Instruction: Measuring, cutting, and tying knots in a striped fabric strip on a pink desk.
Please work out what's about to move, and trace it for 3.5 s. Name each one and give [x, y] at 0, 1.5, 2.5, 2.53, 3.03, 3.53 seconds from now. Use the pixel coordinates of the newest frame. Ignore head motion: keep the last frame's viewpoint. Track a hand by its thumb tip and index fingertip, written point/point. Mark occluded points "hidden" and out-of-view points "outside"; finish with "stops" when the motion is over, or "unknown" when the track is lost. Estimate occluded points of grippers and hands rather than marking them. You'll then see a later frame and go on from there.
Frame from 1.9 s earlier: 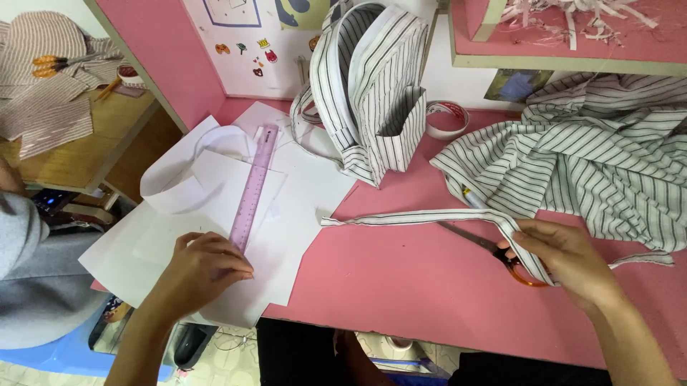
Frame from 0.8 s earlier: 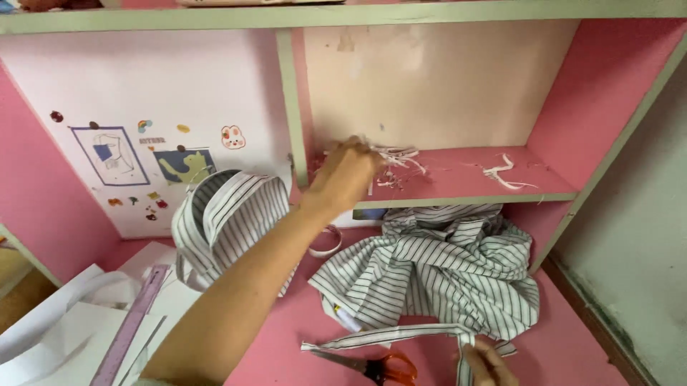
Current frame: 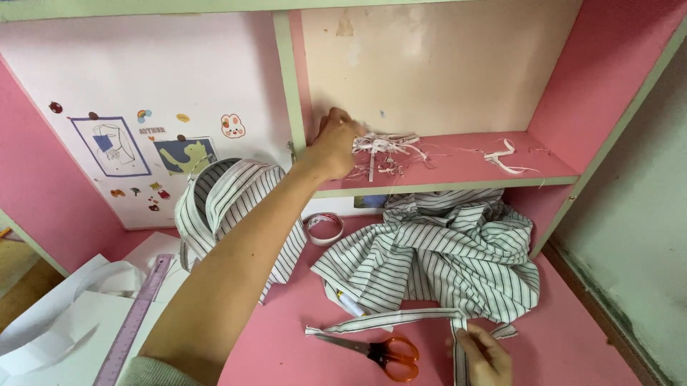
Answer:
striped fabric strip: [449, 314] [439, 317] [437, 317] [437, 317] [444, 315] [383, 362]
left hand: [328, 164]/[366, 134] [362, 141]/[372, 135] [369, 131]/[371, 148] [366, 133]/[365, 148] [349, 199]/[358, 197] outside/[249, 342]
right hand: [458, 332]/[452, 330] [448, 337]/[446, 327] [448, 338]/[446, 329] [448, 338]/[447, 328] [449, 338]/[450, 326] [382, 384]/[380, 338]

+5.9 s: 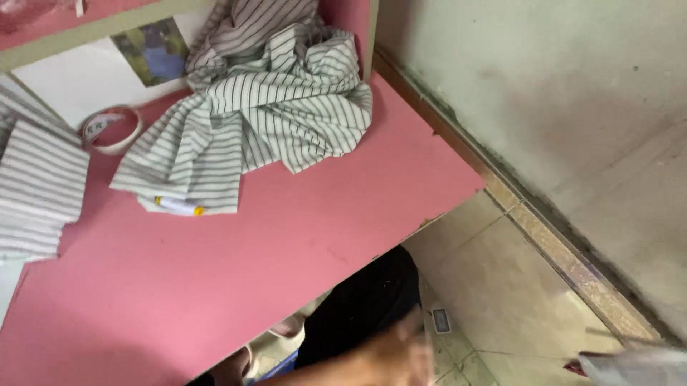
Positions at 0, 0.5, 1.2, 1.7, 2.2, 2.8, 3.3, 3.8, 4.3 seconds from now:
striped fabric strip: hidden hidden [635, 282] [443, 270] [85, 297] outside outside [48, 248] [101, 288]
orange-handled scissors: hidden hidden [590, 309] [442, 259] [38, 237] outside outside stops
left hand: [407, 294]/[398, 287] [362, 286]/[379, 290] [426, 353]/[429, 338] [361, 379]/[366, 364] outside outside outside outside outside

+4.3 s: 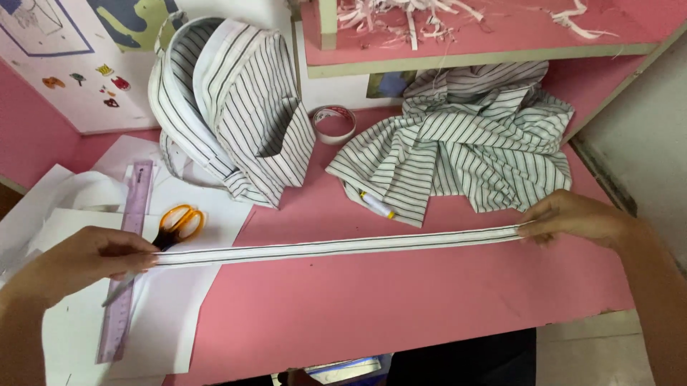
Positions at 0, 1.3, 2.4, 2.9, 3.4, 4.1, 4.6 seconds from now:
striped fabric strip: [338, 247] [376, 239] [388, 248] [379, 260] [412, 221] [398, 230] [392, 246]
left hand: [155, 262]/[162, 266] [300, 241]/[314, 225] [399, 202]/[405, 182] [395, 211]/[416, 208] [420, 242]/[409, 251] [299, 257]/[304, 229] [298, 262]/[304, 246]
right hand: [517, 235]/[517, 242] [452, 171]/[448, 170] [418, 175]/[404, 217] [395, 224]/[381, 215] [460, 159]/[450, 139] [491, 198]/[485, 184] [493, 235]/[497, 226]

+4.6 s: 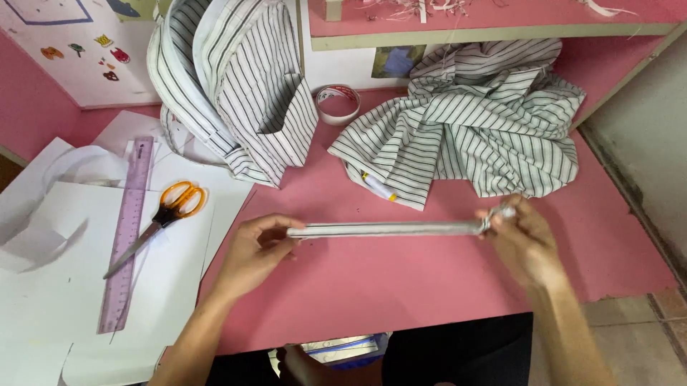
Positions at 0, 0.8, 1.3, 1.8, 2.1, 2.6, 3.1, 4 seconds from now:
striped fabric strip: [392, 228] [370, 246] [419, 248] [422, 255] [368, 238] [367, 244] [362, 241] [371, 244]
left hand: [297, 242]/[303, 226] [288, 247]/[303, 226] [299, 251]/[313, 208] [305, 219]/[314, 211] [326, 218]/[332, 206] [345, 244]/[351, 201] [340, 218]/[335, 215] [356, 241]/[352, 199]
right hand: [495, 220]/[499, 210] [380, 237]/[367, 227] [313, 256]/[310, 249] [333, 230]/[329, 230] [344, 210]/[341, 202] [358, 215]/[346, 193] [355, 229]/[346, 225] [362, 234]/[354, 221]

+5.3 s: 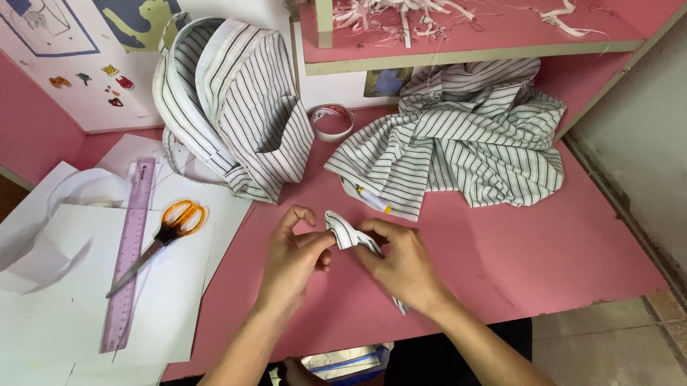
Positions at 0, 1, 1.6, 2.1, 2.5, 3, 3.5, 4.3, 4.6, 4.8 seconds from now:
striped fabric strip: [356, 238] [355, 238] [360, 238] [359, 240] [360, 240] [368, 240] [359, 236] [358, 252] [359, 247] [355, 230]
left hand: [335, 237]/[323, 225] [338, 236]/[339, 224] [346, 241]/[349, 231] [340, 232]/[342, 233] [331, 218]/[332, 229] [350, 225]/[350, 234] [339, 217]/[343, 212] [347, 233]/[332, 203] [341, 238]/[345, 217] [338, 238]/[339, 221]
right hand: [353, 253]/[350, 231] [358, 243]/[349, 231] [365, 236]/[362, 218] [362, 245]/[354, 238] [358, 251]/[353, 257] [358, 249]/[358, 262] [363, 242]/[365, 260] [358, 253]/[343, 266] [348, 257]/[338, 249] [349, 233]/[344, 222]

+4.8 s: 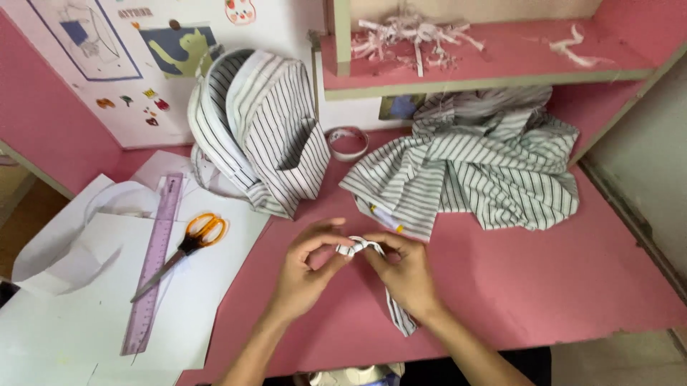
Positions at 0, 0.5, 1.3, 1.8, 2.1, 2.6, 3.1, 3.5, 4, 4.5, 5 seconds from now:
striped fabric strip: [368, 247] [345, 217] [352, 211] [356, 207] [360, 209] [354, 218] [345, 225] [337, 227] [345, 218] [345, 215] [359, 241]
left hand: [351, 253]/[353, 238] [331, 218]/[341, 204] [337, 214]/[333, 199] [336, 209]/[335, 199] [339, 214]/[340, 211] [346, 222]/[348, 212] [340, 218]/[347, 213] [347, 230]/[346, 215] [342, 217]/[336, 211] [337, 218]/[334, 211] [344, 226]/[341, 207]
right hand: [362, 250]/[357, 239] [352, 211]/[344, 210] [352, 219]/[346, 202] [352, 218]/[353, 199] [354, 219]/[353, 196] [346, 228]/[345, 207] [347, 226]/[346, 233] [345, 224]/[347, 234] [352, 209]/[348, 221] [356, 214]/[352, 218] [346, 225]/[338, 231]

